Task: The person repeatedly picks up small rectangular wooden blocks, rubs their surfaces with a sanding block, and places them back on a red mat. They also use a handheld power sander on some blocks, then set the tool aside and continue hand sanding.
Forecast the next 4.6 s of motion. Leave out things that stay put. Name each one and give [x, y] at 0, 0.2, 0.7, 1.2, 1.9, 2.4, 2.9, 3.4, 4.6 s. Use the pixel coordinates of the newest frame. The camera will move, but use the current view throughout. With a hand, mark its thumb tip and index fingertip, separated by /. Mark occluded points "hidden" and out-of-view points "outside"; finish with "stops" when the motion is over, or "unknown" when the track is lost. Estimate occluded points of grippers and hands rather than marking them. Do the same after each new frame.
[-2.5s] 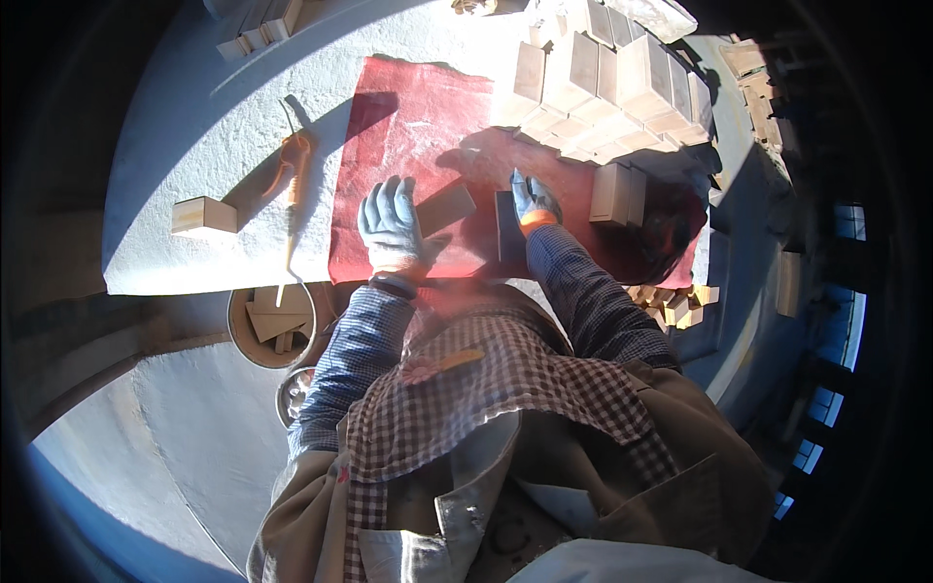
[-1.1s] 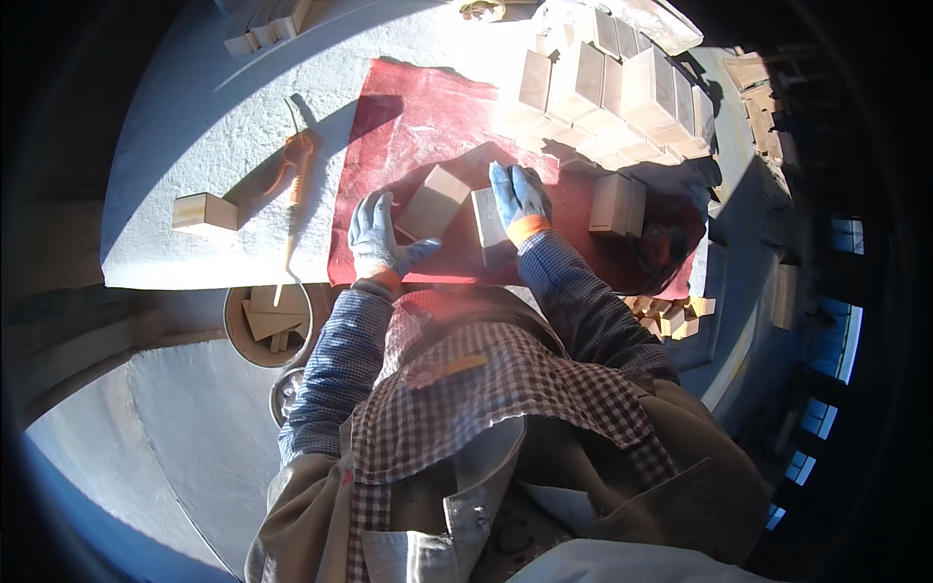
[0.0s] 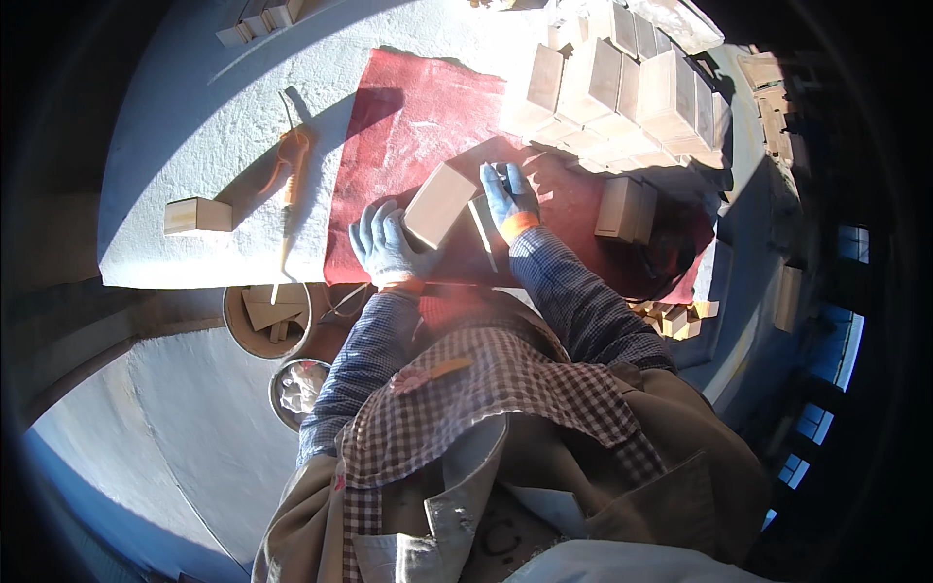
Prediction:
dark flat sanding block: [485, 230] [482, 270] [455, 231] [425, 190] [425, 192] [427, 196] [429, 189] [432, 190] [424, 226]
small rectangular wooden block: [439, 206] [459, 210] [597, 197] [599, 207] stops
small rectangular wooden block: [233, 25] [233, 25] [233, 25] [233, 25] [233, 25] [233, 25] [233, 25] [238, 36] [485, 224]
small rectangular wooden block: [280, 9] [280, 9] [280, 9] [280, 9] [290, 0] [318, 18] [387, 176] stops
small rectangular wooden block: [257, 15] [257, 15] [257, 15] [257, 15] outside [294, 16] [358, 166] [350, 174] [350, 174]
left hand: [442, 240]/[399, 208] [464, 245]/[439, 213] [596, 234]/[590, 216] [394, 88]/[367, 74] [295, 18]/[249, 1] [312, 46]/[266, 30] [381, 193]/[328, 143] [245, 44]/[218, 39] [454, 246]/[437, 223]
right hand: [475, 171]/[483, 173] [479, 223]/[467, 223] [526, 261]/[522, 263] [417, 162]/[419, 148] [410, 169]/[414, 149] [410, 162]/[413, 150] [416, 183]/[418, 145] [422, 171]/[416, 153] [417, 190]/[426, 174]

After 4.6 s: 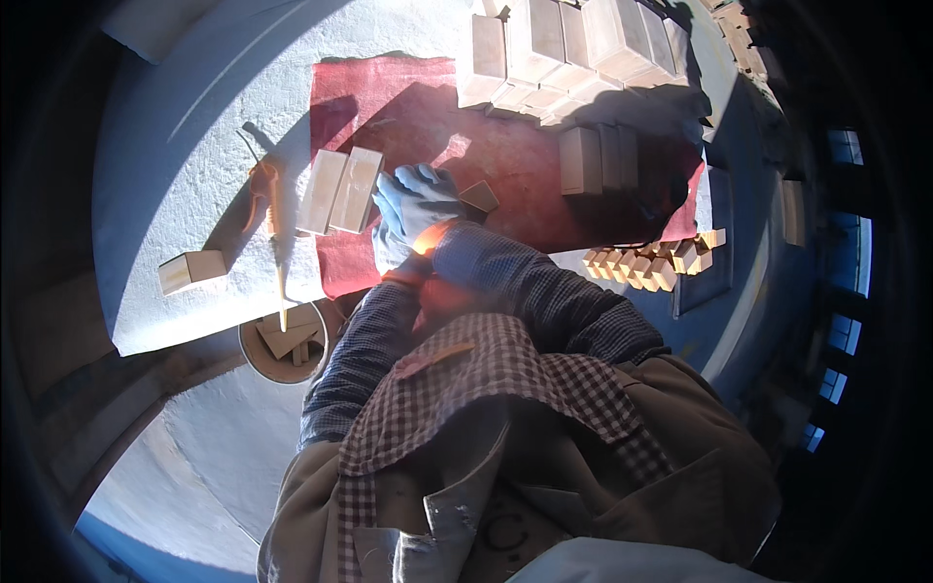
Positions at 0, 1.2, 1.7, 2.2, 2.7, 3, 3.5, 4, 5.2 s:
dark flat sanding block: [408, 222] [454, 192] [439, 219] [515, 215] [427, 223] [441, 214] [520, 210] [502, 173] [495, 185]
small rectangular wooden block: [469, 204] hidden hidden [483, 194] [480, 186] [474, 193] [465, 205] [455, 216] [463, 207]
left hand: [444, 233]/[422, 214] [482, 211]/[455, 178] [484, 213]/[447, 174] [483, 212]/[463, 174] [447, 223]/[420, 196] [443, 225]/[421, 203] [446, 226]/[433, 205] stops
right hand: [392, 189]/[397, 171] [452, 140]/[459, 136] [424, 167]/[439, 136] [525, 150]/[527, 162] [410, 183]/[416, 160] [419, 183]/[429, 156] [514, 146]/[524, 136] [439, 190]/[416, 152] [483, 140]/[487, 122]

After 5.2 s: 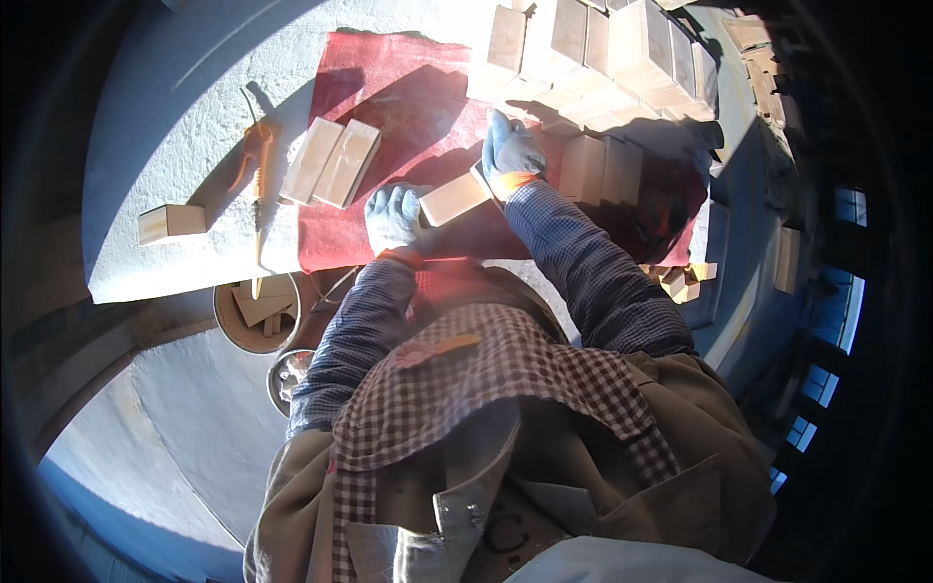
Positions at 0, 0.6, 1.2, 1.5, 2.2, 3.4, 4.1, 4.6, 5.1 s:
dark flat sanding block: [491, 181] [477, 183] [460, 188] [519, 238] [473, 162] [531, 268] [505, 270] [450, 182] [456, 170]
small rectangular wooden block: [455, 198] [451, 193] [450, 197] [463, 197] [454, 195] [565, 164] stops
small rectangular wooden block: [347, 163] [347, 163] [347, 163] [347, 163] [347, 163] [347, 163] [375, 161] [426, 204] [433, 203]
left hand: [441, 216]/[423, 192] [468, 208]/[444, 174] [468, 205]/[444, 173] [468, 202]/[451, 168] [456, 231]/[419, 191] [556, 212]/[555, 173] [375, 191]/[380, 159] [433, 228]/[400, 189] [433, 218]/[409, 195]
right hand: [487, 134]/[494, 116] [486, 120]/[495, 119] [451, 134]/[462, 120] [526, 173]/[531, 182] [454, 122]/[470, 125] [547, 225]/[544, 220] [501, 204]/[495, 200] [448, 126]/[462, 126] [426, 134]/[442, 114]

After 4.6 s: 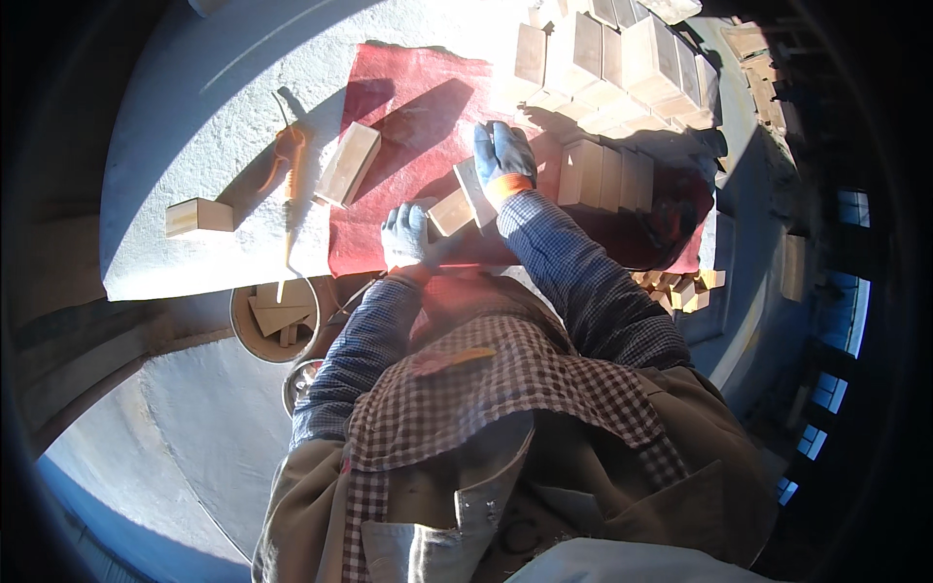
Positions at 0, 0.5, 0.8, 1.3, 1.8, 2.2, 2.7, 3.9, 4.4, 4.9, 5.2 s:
dark flat sanding block: [475, 191] [481, 179] [479, 194] [528, 189] [490, 176] [507, 181] [461, 197] [522, 204] [477, 183] [522, 227] [503, 213]
small rectangular wooden block: [453, 211] [460, 211] [460, 213] [492, 182] [473, 189] [479, 187] [441, 212] [483, 187] [463, 199] [462, 175] [453, 200]
left hand: [458, 236]/[426, 198] [458, 226]/[435, 203] [454, 231]/[434, 205] [491, 205]/[469, 168] [477, 207]/[455, 178] [478, 206]/[454, 172] [446, 221]/[423, 194] [476, 213]/[463, 170] [469, 209]/[445, 178] [468, 199]/[449, 170] [453, 242]/[411, 188]
right hand: [474, 137]/[486, 138] [453, 143]/[468, 125] [466, 144]/[475, 150] [540, 126]/[529, 133] [469, 119]/[485, 123] [513, 130]/[516, 143] [465, 137]/[481, 129] [541, 142]/[536, 156] [465, 127]/[478, 123] [520, 163]/[531, 173] [508, 151]/[511, 158]

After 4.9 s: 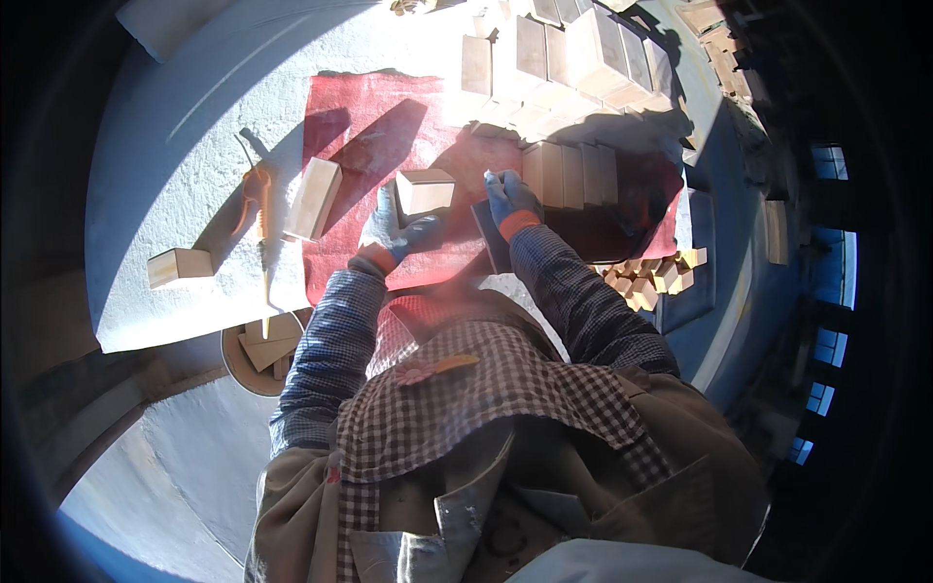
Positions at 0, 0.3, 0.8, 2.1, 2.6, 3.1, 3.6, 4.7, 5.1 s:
dark flat sanding block: [491, 236] [470, 226] [424, 191] [472, 264] [525, 299] [437, 229] [378, 227] [406, 188] [389, 187]
small rectangular wooden block: [424, 194] [419, 220] [419, 223] [454, 204] [520, 167] stops
small rectangular wooden block: [313, 200] [313, 200] [313, 200] [313, 200] [313, 200] [383, 226] [387, 243] [386, 214] [401, 218]
left hand: [433, 217]/[413, 190] [425, 260]/[378, 212] [427, 254]/[388, 220] [461, 234]/[436, 224] [467, 212]/[445, 173] [383, 252]/[343, 233] [390, 248]/[367, 238] [407, 221]/[377, 201] [407, 223]/[380, 204]
right hand: [481, 174]/[494, 182] [467, 164]/[472, 170] [399, 162]/[410, 154] [471, 219]/[461, 215] [531, 242]/[523, 245] [417, 157]/[421, 162] [345, 190]/[354, 158] [391, 128]/[404, 122] [369, 140]/[389, 112]

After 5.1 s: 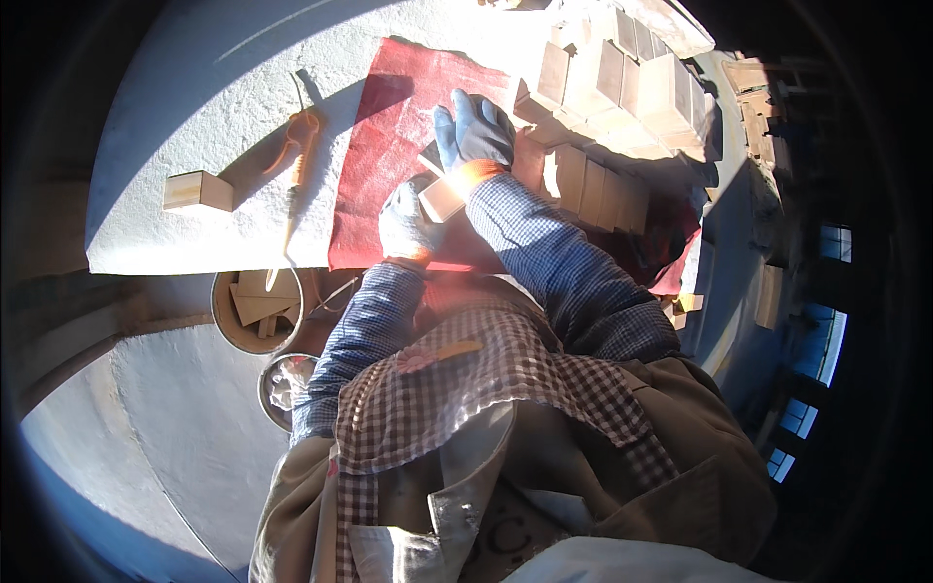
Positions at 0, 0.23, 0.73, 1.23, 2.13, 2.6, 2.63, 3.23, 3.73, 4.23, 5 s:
dark flat sanding block: [440, 165] [423, 199] [488, 193] [403, 216] [445, 192] [434, 193] [443, 187] [518, 205] [412, 224] [426, 224] [438, 202]
small rectangular wooden block: [442, 198] [438, 195] [431, 186] [448, 197] [436, 218] [432, 218] [434, 214] [465, 184] hidden hidden [413, 190]
left hand: [445, 205]/[423, 180] [442, 203]/[421, 182] [443, 205]/[420, 166] [420, 219]/[396, 203] [446, 228]/[418, 208] [446, 226]/[419, 199] [446, 226]/[419, 198] [468, 203]/[448, 164] [448, 206]/[429, 184] [448, 210]/[431, 192] [446, 241]/[382, 195]
right hand: [435, 113]/[458, 93] [406, 149]/[415, 125] [501, 132]/[498, 146] [381, 174]/[394, 141] [435, 150]/[443, 136] [426, 157]/[431, 130] [437, 148]/[443, 124] [542, 140]/[525, 150] [394, 153]/[416, 139] [406, 149]/[423, 128] [422, 151]/[436, 137]

